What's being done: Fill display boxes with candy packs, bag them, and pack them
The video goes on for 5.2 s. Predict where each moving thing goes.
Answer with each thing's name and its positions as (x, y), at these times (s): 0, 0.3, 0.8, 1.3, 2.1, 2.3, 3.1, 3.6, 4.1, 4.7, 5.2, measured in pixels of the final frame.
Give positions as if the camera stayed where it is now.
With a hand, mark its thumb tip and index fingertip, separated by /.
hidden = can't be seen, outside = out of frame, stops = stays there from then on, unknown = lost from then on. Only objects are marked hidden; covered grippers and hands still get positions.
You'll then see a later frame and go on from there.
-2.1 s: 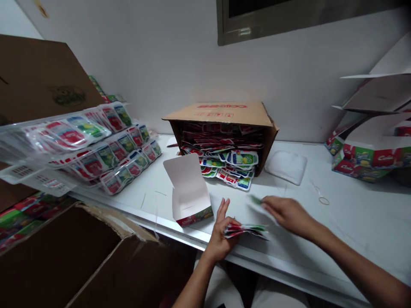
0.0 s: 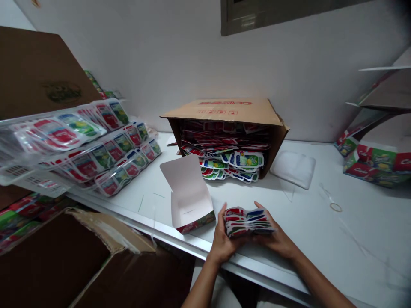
stack of candy packs: (248, 222) (247, 220) (245, 232) (245, 233) (247, 237) (247, 236) (246, 234) (246, 234) (248, 229) (247, 234) (250, 230)
left hand: (248, 239)/(227, 206) (249, 239)/(235, 211) (245, 243)/(242, 229) (245, 244)/(243, 231) (247, 243)/(241, 229) (245, 245)/(242, 230) (247, 246)/(241, 227) (246, 246)/(240, 228) (246, 246)/(226, 210) (246, 247)/(240, 227) (247, 245)/(233, 213)
right hand: (255, 240)/(255, 206) (253, 234)/(251, 214) (264, 211)/(252, 200) (255, 182)/(250, 177) (244, 180)/(246, 170) (245, 171)/(241, 164) (241, 183)/(237, 184) (245, 182)/(239, 182) (258, 212)/(253, 222) (238, 171)/(233, 169) (263, 206)/(256, 221)

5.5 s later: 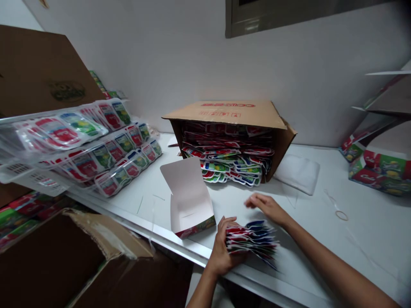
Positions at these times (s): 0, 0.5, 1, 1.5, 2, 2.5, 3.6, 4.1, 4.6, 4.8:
stack of candy packs: (251, 240) (251, 240) (254, 241) (254, 243) (257, 246) (258, 245) (258, 240) (255, 232) (255, 228) (259, 232)
left hand: (248, 255)/(242, 232) (248, 256)/(242, 230) (248, 256)/(238, 225) (251, 261)/(244, 231) (251, 264)/(245, 238) (250, 266)/(246, 233) (253, 260)/(246, 226) (252, 253)/(244, 224) unknown
right hand: (251, 198)/(247, 204) (255, 172)/(253, 173) (263, 212)/(258, 223) (268, 187)/(267, 189) (261, 183)/(260, 183) (261, 208)/(260, 212) (260, 217)/(250, 213) (315, 269)/(272, 216) (268, 255)/(278, 210) (270, 259)/(269, 213)

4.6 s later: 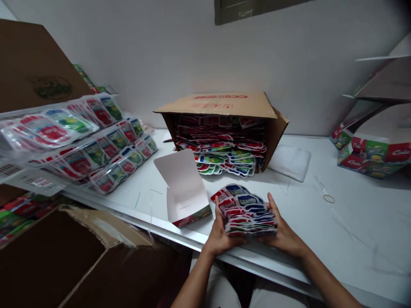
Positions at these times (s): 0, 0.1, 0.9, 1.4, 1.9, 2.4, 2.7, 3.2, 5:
red and green display box: (187, 197) (187, 197) (187, 197) (187, 197) (187, 197) (187, 197) (187, 197) (187, 197) (200, 212)
stack of candy packs: (248, 214) (251, 217) (250, 213) (250, 211) (252, 214) (245, 211) (192, 184) (186, 189) (204, 208)
right hand: (259, 237)/(269, 196) (261, 241)/(260, 200) (259, 233)/(257, 196) (258, 237)/(260, 193) (254, 229)/(256, 197) (247, 215)/(243, 203) (193, 182)/(195, 178) (184, 186)/(197, 172) (217, 220)/(198, 213)

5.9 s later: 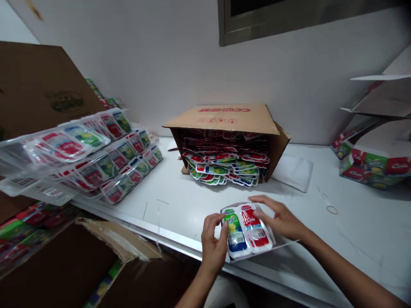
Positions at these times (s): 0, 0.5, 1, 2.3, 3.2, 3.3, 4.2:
red and green display box: (248, 233) (246, 234) (248, 234) (244, 233) (241, 228) (239, 227) (241, 231)
left hand: (229, 224)/(229, 217) (258, 217)/(259, 217) (258, 206)/(255, 204) (228, 222)/(229, 226) (229, 210)/(224, 202) (230, 211)/(224, 203) (229, 213)/(221, 202)
right hand: (256, 217)/(248, 204) (262, 222)/(261, 217) (259, 227)/(261, 218) (262, 234)/(258, 231) (255, 225)/(251, 205) (246, 220)/(240, 203) (237, 210)/(233, 205)

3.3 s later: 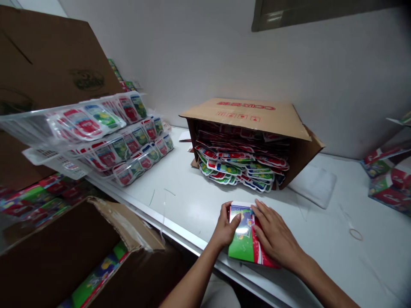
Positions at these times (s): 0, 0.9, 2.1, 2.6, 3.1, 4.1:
red and green display box: (250, 235) (252, 240) (254, 237) (255, 242) (254, 233) (259, 232)
left hand: (241, 215)/(234, 205) (240, 217)/(230, 203) (247, 208)/(247, 212) (274, 218)/(274, 216) (240, 222)/(235, 218) (248, 222)/(249, 209)
right hand: (258, 228)/(252, 208) (248, 215)/(244, 209) (260, 209)/(258, 208) (276, 233)/(270, 225) (280, 225)/(270, 217) (286, 235)/(275, 224)

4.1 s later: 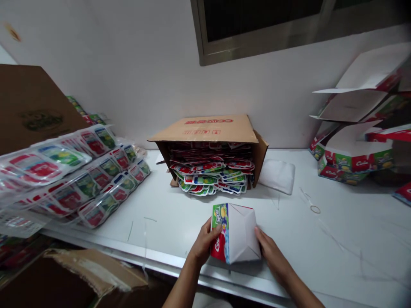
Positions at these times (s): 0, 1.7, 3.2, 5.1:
red and green display box: (235, 234) (250, 245) (250, 245) (254, 245)
clear plastic bag: hidden hidden (256, 173) (272, 242)
left hand: (221, 226)/(225, 214) (260, 208)/(240, 175) (230, 193)/(231, 186) (240, 266)/(225, 211)

